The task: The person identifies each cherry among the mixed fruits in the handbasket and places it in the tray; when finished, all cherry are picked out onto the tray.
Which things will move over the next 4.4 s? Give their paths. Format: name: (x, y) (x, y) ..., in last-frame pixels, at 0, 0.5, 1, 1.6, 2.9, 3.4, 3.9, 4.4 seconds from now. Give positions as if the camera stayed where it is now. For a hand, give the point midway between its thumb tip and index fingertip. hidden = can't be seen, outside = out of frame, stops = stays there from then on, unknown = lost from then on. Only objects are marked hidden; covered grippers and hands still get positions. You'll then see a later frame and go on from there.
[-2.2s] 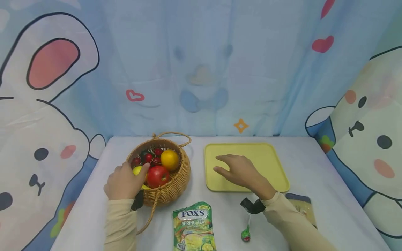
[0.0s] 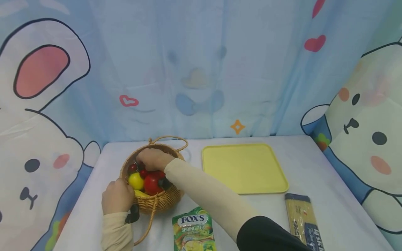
dark red cherry: (145, 160) (145, 154) (187, 138) (213, 159) hidden (217, 160) stops
right hand: (157, 166) (155, 156) (198, 138) (223, 158) (200, 142) (164, 144) (149, 170) (154, 174)

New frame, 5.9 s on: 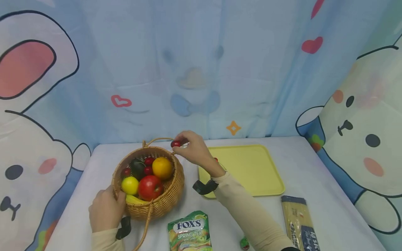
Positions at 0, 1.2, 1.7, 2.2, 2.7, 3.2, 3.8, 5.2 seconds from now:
dark red cherry: (176, 145) hidden (233, 167) stops
dark red cherry: (148, 171) (148, 171) (148, 171) (148, 171) hidden hidden (157, 148) (245, 161)
right hand: (186, 145) (236, 156) (183, 136) (159, 154) (154, 169) (158, 173) (165, 154) (253, 159)

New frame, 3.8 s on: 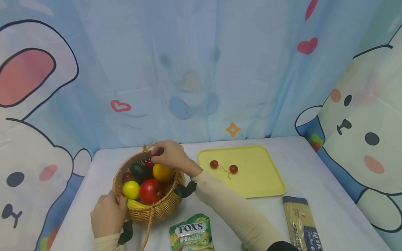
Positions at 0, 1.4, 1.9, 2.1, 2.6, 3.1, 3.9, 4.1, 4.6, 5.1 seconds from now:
dark red cherry: (157, 151) (245, 162) (245, 166) (245, 166) (250, 163) stops
right hand: (165, 157) (253, 160) (253, 165) (253, 165) (233, 149) (167, 143) (159, 167) (159, 166) (158, 165) (169, 160)

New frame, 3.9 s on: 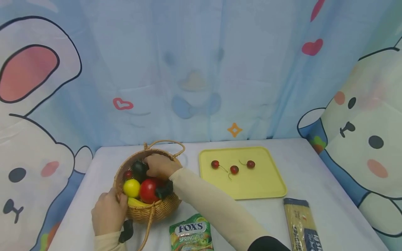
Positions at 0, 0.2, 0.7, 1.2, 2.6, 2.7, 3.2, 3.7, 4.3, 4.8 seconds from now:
dark red cherry: hidden hidden hidden (158, 159) (219, 176) stops
right hand: (160, 166) (160, 165) (159, 164) (170, 160) (227, 177) (227, 177) (226, 172) (171, 151) (142, 168) (139, 176)

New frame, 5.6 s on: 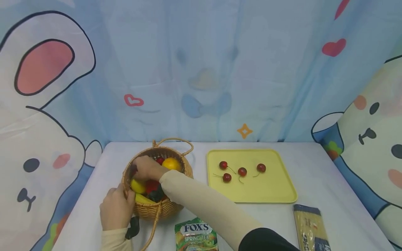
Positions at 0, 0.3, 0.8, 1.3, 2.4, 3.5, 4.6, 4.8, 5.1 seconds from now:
dark red cherry: (134, 169) (137, 167) (152, 161) (202, 157) (240, 184) (238, 186) stops
right hand: (148, 172) (151, 171) (163, 162) (212, 158) (251, 185) (163, 157) (168, 164) stops

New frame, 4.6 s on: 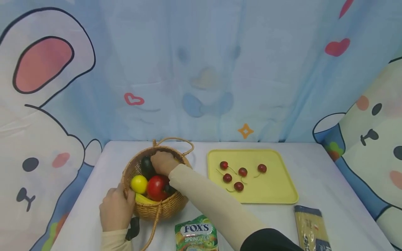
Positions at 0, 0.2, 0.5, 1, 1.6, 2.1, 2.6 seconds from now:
dark red cherry: hidden hidden hidden hidden (184, 155) (221, 159) (250, 173)
right hand: (168, 164) (168, 164) (166, 164) (168, 163) (193, 156) (229, 159) (257, 171)

